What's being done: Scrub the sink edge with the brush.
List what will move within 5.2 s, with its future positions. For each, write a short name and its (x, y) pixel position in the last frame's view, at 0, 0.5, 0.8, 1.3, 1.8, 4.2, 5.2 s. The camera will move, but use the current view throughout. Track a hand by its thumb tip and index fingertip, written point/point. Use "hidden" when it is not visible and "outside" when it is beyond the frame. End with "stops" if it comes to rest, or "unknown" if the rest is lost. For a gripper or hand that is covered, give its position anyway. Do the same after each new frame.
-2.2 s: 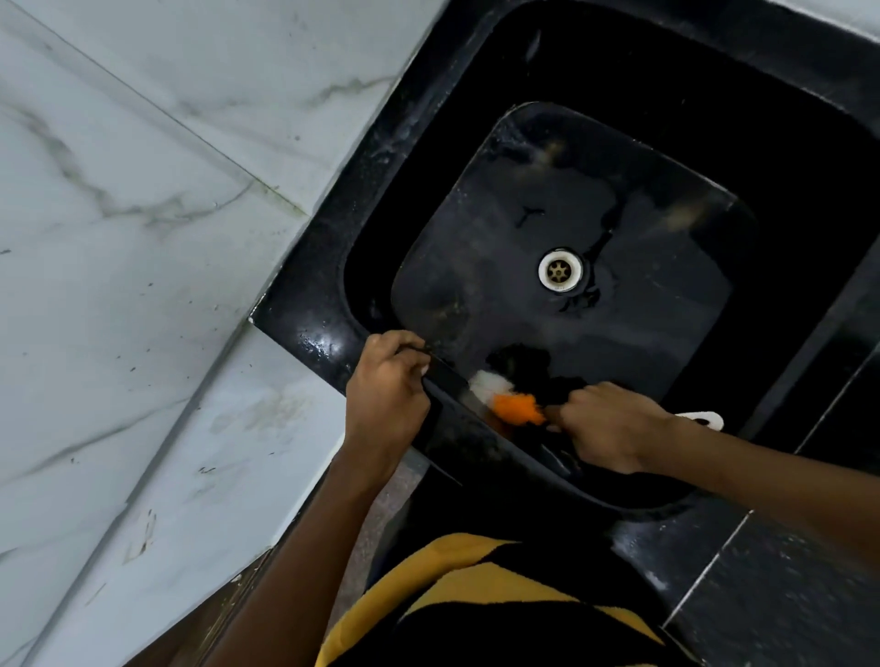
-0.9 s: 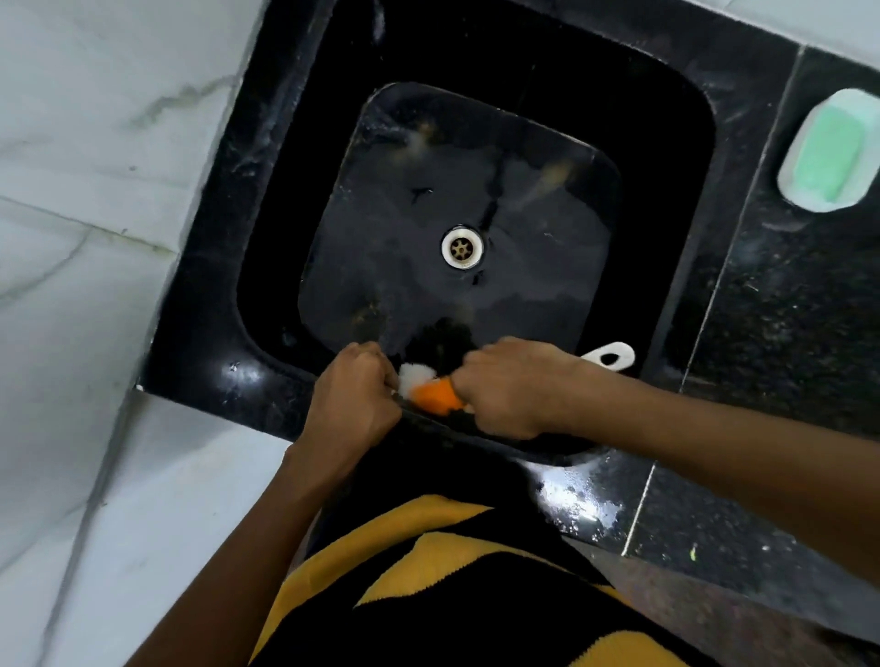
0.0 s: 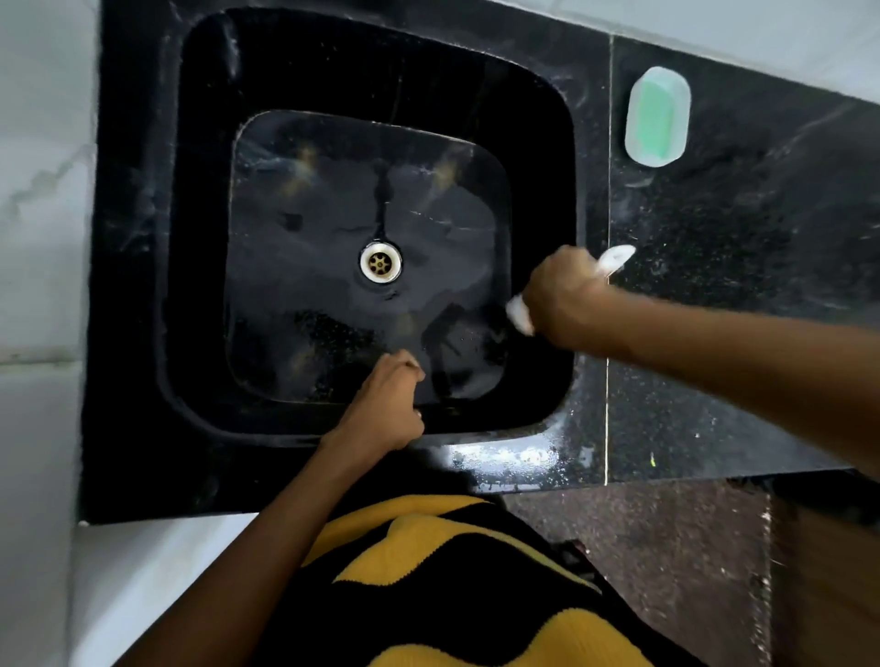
orange and white bottle brush: (524, 315) (522, 378) (515, 244) (523, 345) (527, 239) (526, 329) (537, 101)
left hand: (415, 412)/(419, 376) (402, 403)/(411, 373) (438, 404)/(445, 381) (431, 402)/(438, 383) (436, 398)/(439, 379) (439, 407)/(432, 348) (439, 392)/(426, 333)
right hand: (542, 312)/(544, 300) (543, 376)/(544, 363) (538, 253)/(536, 246) (541, 331)/(548, 317) (550, 267)/(550, 244) (518, 320)/(511, 316) (569, 70)/(577, 51)

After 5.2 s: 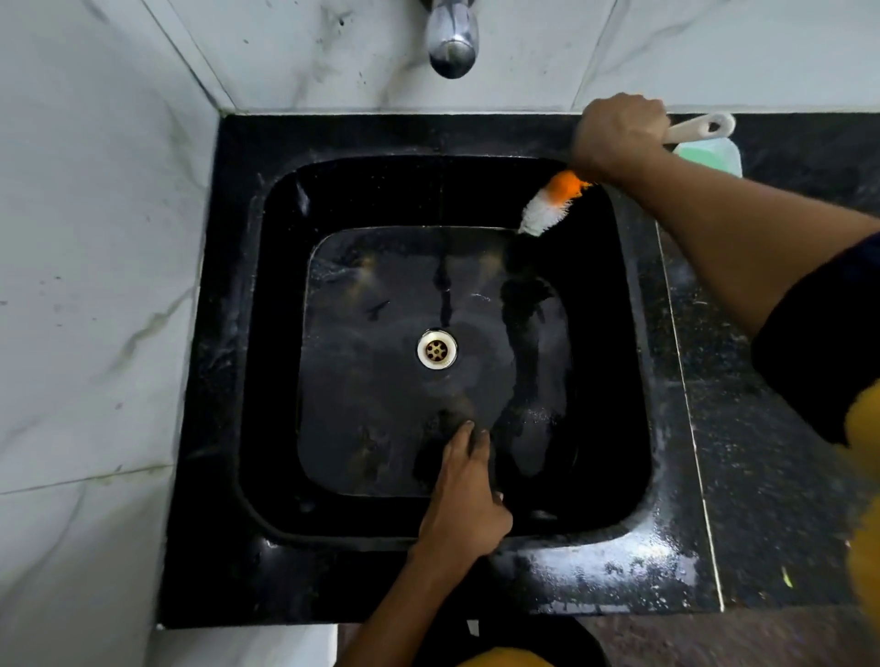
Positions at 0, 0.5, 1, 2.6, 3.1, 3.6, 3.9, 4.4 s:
orange and white bottle brush: (567, 187) (478, 174) (464, 220) hidden (473, 218) (498, 194) (506, 211) (506, 267)
right hand: (593, 156)/(600, 138) (519, 184)/(530, 182) (493, 227)/(495, 227) unknown

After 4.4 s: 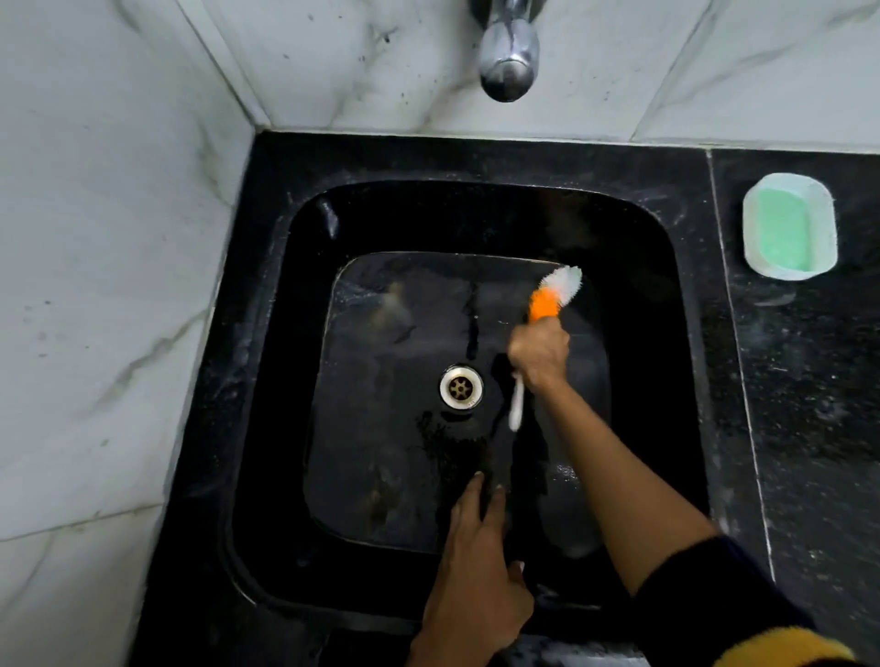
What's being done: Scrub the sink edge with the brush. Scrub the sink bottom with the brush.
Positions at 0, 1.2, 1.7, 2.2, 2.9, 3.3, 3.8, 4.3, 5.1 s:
orange and white bottle brush: (545, 305) (412, 281) (394, 315) (336, 365) (350, 392) (334, 451) (351, 398) (369, 471) (403, 432)
left hand: (520, 550)/(495, 468) (501, 544)/(466, 465) (479, 534)/(442, 468) (336, 549)/(331, 505) (333, 553)/(324, 497) (317, 556)/(311, 504) (329, 539)/(293, 475) (314, 552)/(300, 508) (331, 562)/(335, 539)
right hand: (518, 335)/(523, 340) (444, 285)/(446, 284) (424, 325)/(428, 327) (336, 400)/(344, 395) (372, 423)/(376, 416) (347, 486)/(357, 488) (375, 422)/(378, 419) (398, 484)/(404, 484) (439, 445)/(449, 445)

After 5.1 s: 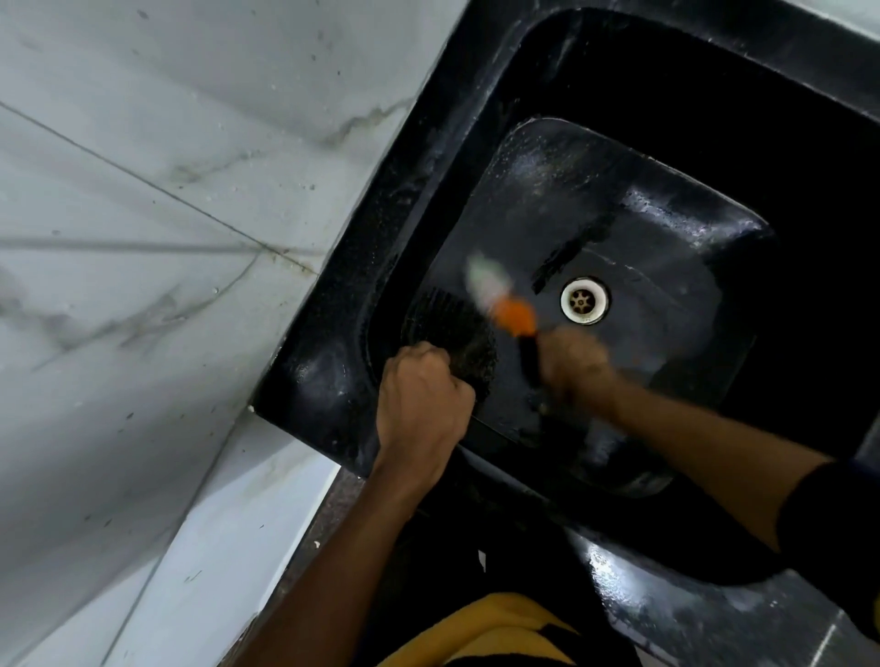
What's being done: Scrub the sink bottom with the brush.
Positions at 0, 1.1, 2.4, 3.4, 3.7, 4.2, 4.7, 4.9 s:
orange and white bottle brush: (514, 316) (578, 270) (601, 177) (594, 216) (744, 301) (754, 283) (685, 246) (673, 211)
left hand: (443, 391)/(444, 375) (446, 388)/(446, 369) (487, 239)/(496, 165) (506, 213)/(497, 144) (498, 269)/(488, 209) (525, 356)/(525, 293) (531, 365)/(532, 301) (534, 367)/(536, 301)
right hand: (547, 343)/(552, 348) (591, 310)/(599, 313) (628, 204)/(629, 211) (615, 254)/(610, 250) (698, 338)/(711, 341) (756, 322)/(757, 329) (675, 295)/(687, 288) (700, 239)/(694, 237)

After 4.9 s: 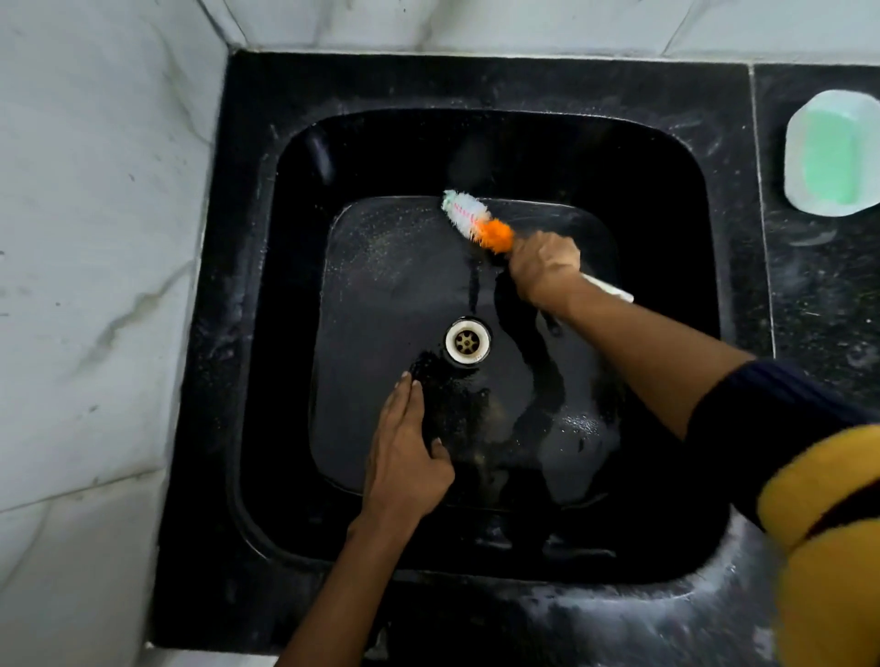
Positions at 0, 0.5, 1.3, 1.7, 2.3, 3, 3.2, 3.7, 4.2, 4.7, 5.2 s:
orange and white bottle brush: (495, 237) (524, 208) (379, 268) (336, 259) (448, 256) (465, 268) (507, 283) (541, 294) (567, 302) (606, 300) (604, 325)
left hand: (437, 436)/(411, 373) (443, 429)/(417, 368) (435, 399)/(426, 373) (364, 367)/(375, 374) (421, 378)/(421, 369) (477, 392)/(472, 392) (492, 410)/(486, 398) (520, 419)/(513, 417) (507, 414)/(506, 404) (557, 411)/(552, 398) (568, 444)/(558, 442)
right hand: (527, 251)/(525, 249) (563, 213)/(567, 206) (404, 289)/(409, 303) (339, 294)/(324, 311) (439, 291)/(426, 291) (457, 297)/(461, 302) (499, 311)/(495, 321) (527, 330)/(525, 335) (549, 332)/(547, 339) (592, 332)/(585, 338) (584, 363)/(577, 368)

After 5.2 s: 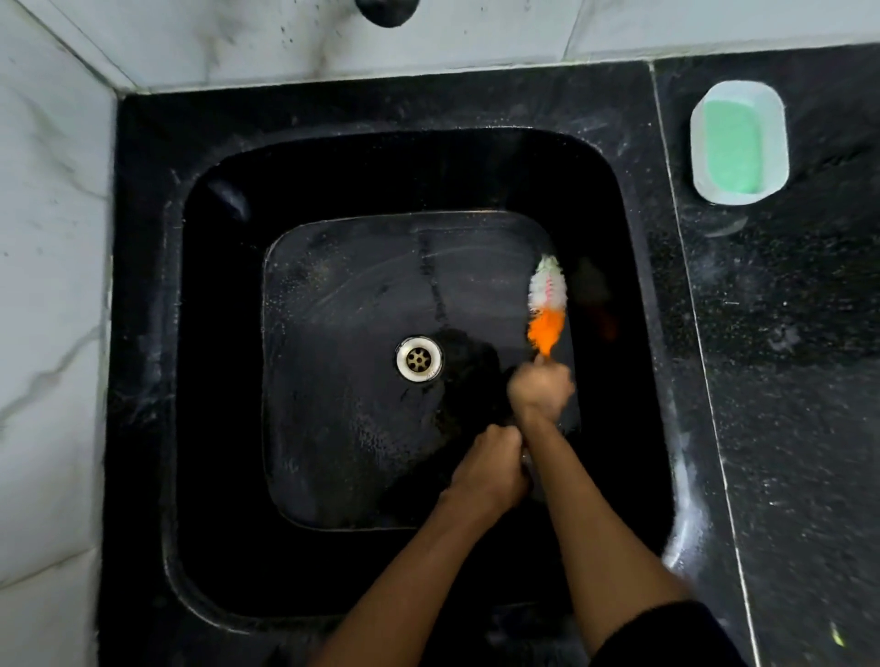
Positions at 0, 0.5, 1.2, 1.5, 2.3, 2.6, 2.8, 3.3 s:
orange and white bottle brush: (546, 330) (470, 372) (437, 342) (381, 381) (432, 441) (474, 463) (442, 410) (513, 378)
left hand: (521, 456)/(513, 453) (542, 495)/(540, 482) (469, 496)/(468, 492) (468, 515)/(459, 512) (386, 516)/(372, 515) (384, 516)/(371, 530) (397, 518)/(379, 500) (443, 519)/(427, 483)
right hand: (532, 369)/(528, 374) (492, 401)/(495, 416) (467, 367)/(470, 367) (417, 391)/(422, 385) (461, 437)/(473, 424) (507, 445)/(508, 438) (475, 418)/(484, 401) (487, 336)/(495, 336)

